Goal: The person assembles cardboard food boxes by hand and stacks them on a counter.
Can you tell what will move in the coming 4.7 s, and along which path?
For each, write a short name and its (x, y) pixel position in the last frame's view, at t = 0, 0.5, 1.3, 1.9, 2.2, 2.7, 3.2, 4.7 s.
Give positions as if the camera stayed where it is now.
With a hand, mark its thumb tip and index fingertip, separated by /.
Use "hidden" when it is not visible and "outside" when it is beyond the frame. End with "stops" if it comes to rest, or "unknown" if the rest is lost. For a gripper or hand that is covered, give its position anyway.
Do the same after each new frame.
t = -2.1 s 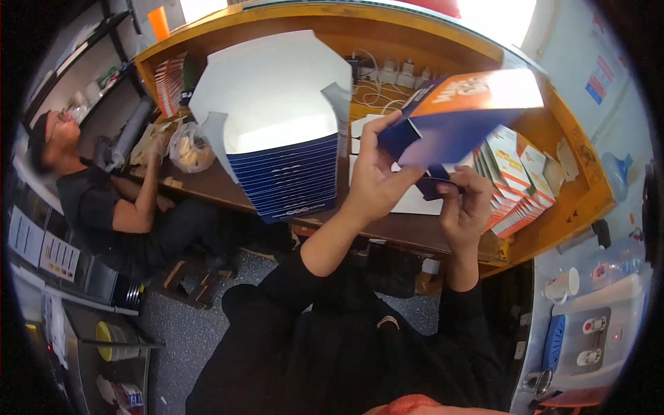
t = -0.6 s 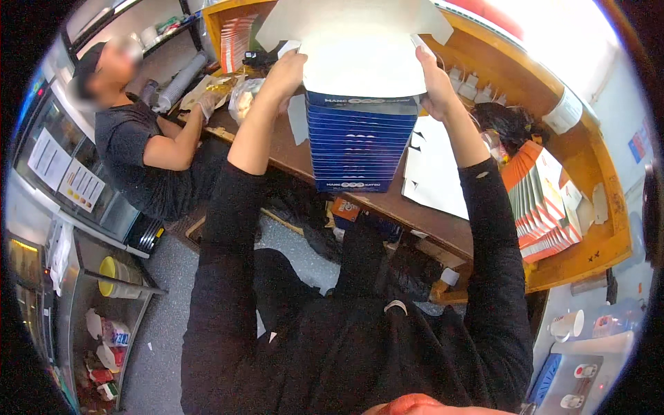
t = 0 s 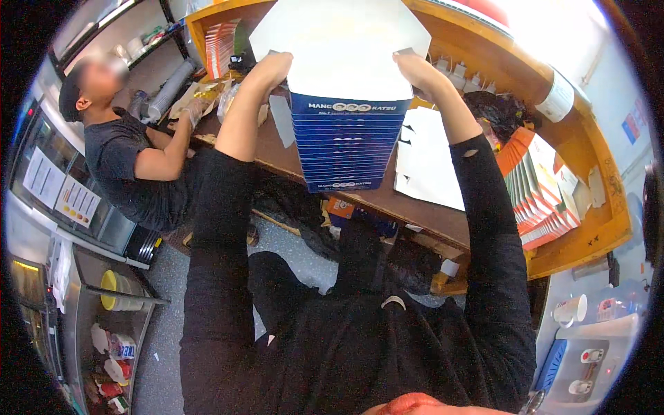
blue and orange cardboard food box: (347, 71) (344, 76) (346, 79) (340, 83) stops
blue and orange cardboard food box: (430, 158) (430, 158) (430, 158) (430, 158) (447, 153) (445, 152) (484, 134) (503, 140)
left hand: (296, 56)/(299, 67) (298, 75)/(295, 79) (295, 85)/(288, 90) (400, 359)/(326, 112) outside/(165, 180) outside/(149, 211) (494, 142)/(482, 142) (483, 163)/(486, 171)
right hand: (390, 54)/(386, 64) (394, 69)/(396, 69) (422, 107)/(424, 118) (464, 187)/(483, 188) (477, 180)/(484, 178) (485, 170)/(490, 167) (487, 163)/(492, 160) (481, 202)/(485, 187)

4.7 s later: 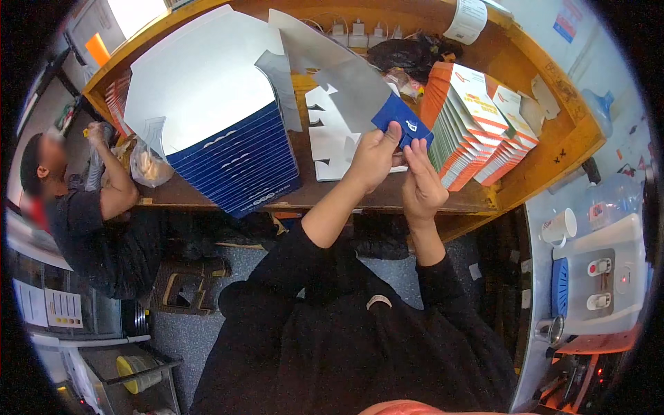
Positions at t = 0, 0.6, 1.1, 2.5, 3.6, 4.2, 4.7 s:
blue and orange cardboard food box: (368, 104) (369, 207) (332, 232) (329, 148) (413, 128) (412, 121) (387, 111)
left hand: (394, 122)/(405, 128) (341, 273)/(346, 256) (342, 292)/(346, 287) (313, 116)/(317, 103) (372, 82)/(386, 86) (383, 109)/(394, 111) (368, 91)/(393, 106)
right hand: (410, 164)/(407, 148) (384, 218)/(384, 195) (362, 269)/(352, 262) (397, 138)/(417, 103) (423, 160)/(428, 141) (420, 151)/(427, 128) (399, 159)/(392, 136)

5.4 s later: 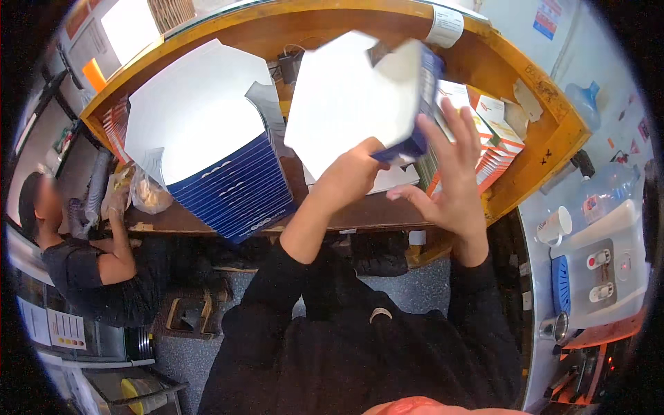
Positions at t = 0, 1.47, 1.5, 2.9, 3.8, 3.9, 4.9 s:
blue and orange cardboard food box: (368, 104) (294, 97) (292, 98) (190, 125) (200, 122) (200, 123) (206, 128)
left hand: (385, 168)/(393, 156) (303, 138)/(256, 113) (302, 139)/(251, 113) (156, 130)/(164, 137) (170, 153)/(174, 160) (170, 150)/(173, 156) (157, 133)/(157, 152)
right hand: (398, 185)/(422, 142) (352, 131)/(353, 125) (348, 131)/(349, 124) (242, 68)/(249, 73) (255, 92)/(264, 93) (256, 96)/(266, 95) (386, 158)/(407, 151)

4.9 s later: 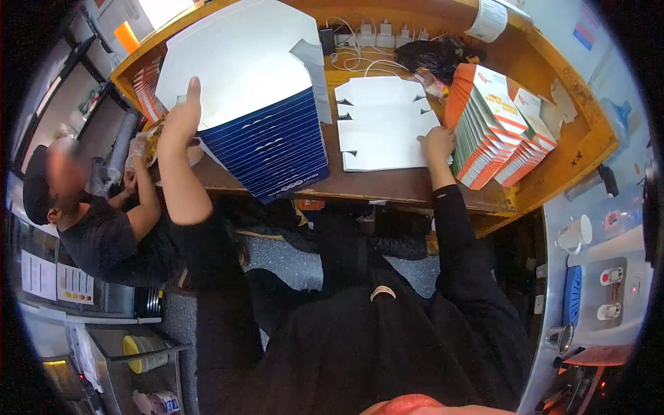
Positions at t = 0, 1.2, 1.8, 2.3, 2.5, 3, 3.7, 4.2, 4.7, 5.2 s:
blue and orange cardboard food box: (384, 122) (414, 86) (415, 86) (423, 142) (406, 141) (401, 151) (405, 105) (399, 94) (428, 102) (427, 111)
left hand: (198, 85)/(194, 105) (431, 95)/(429, 85) (430, 97)/(444, 112) (402, 177)/(414, 160) (395, 181)/(405, 174) (403, 168)/(410, 152) (355, 113)/(351, 91) (391, 78)/(393, 71) (414, 66)/(420, 63) (415, 78)/(417, 75)
right hand: (421, 138)/(443, 134) (440, 136)/(443, 112) (443, 142)/(443, 126) (448, 114)/(451, 94) (422, 127)/(423, 117) (413, 168)/(408, 149) (488, 92)/(473, 89) (399, 145)/(432, 108) (465, 135)/(475, 112) (463, 133)/(470, 118)

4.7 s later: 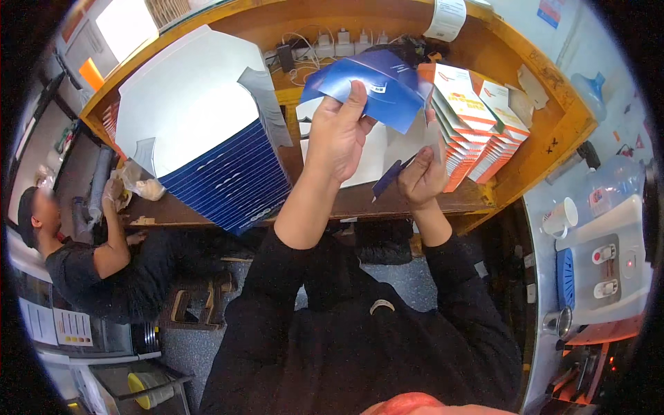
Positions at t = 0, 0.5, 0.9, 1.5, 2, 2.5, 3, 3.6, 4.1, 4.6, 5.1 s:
blue and orange cardboard food box: (382, 114) (384, 122) (367, 119) (358, 109) (371, 83) (374, 86) (370, 92) (370, 95) (184, 93) (177, 106) (190, 105)
left hand: (357, 82)/(367, 75) (363, 92)/(367, 88) (354, 84)/(373, 95) (356, 115)/(379, 133) (384, 152)/(398, 146) (353, 122)/(366, 109) (364, 114)/(322, 78) (357, 130)/(318, 82) (137, 112)/(148, 97) (141, 126)/(154, 123) (146, 113)/(160, 119)
right hand: (423, 145)/(432, 118) (423, 141)/(430, 124) (397, 154)/(388, 129) (396, 154)/(393, 140) (412, 151)/(434, 121) (410, 149)/(398, 130) (390, 134)/(396, 124) (381, 134)/(380, 128) (273, 4)/(274, 1) (228, 48)/(228, 58) (228, 58)/(242, 66)

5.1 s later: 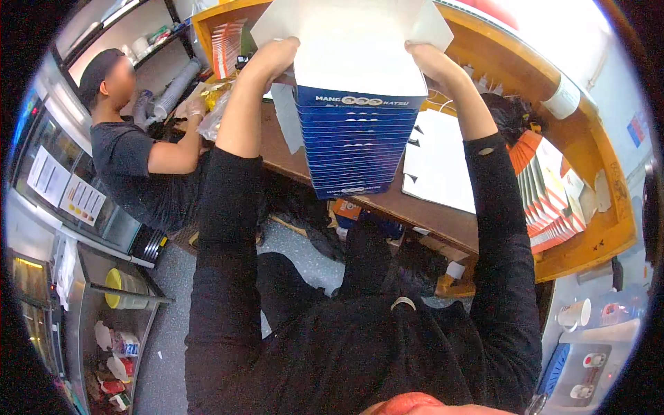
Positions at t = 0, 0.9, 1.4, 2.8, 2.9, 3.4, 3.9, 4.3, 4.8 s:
blue and orange cardboard food box: (358, 60) (353, 65) (354, 70) (349, 78) stops
blue and orange cardboard food box: (438, 161) (438, 161) (438, 161) (438, 161) (498, 161) (552, 154) (541, 151) (542, 149) (528, 150)
left hand: (301, 43)/(308, 55) (302, 68)/(299, 73) (298, 77)/(295, 79) (467, 180)/(460, 174) (475, 172)/(463, 174) (491, 131)/(493, 131) (489, 136)/(497, 148) (494, 146)/(503, 163) (483, 182)/(490, 175)
right hand: (399, 43)/(400, 54) (399, 61)/(402, 67) (391, 66)/(401, 73) (483, 177)/(488, 180) (486, 167)/(489, 171) (501, 188)/(522, 175) (486, 190)/(493, 166) (483, 186)/(492, 166) (512, 189)/(523, 171)

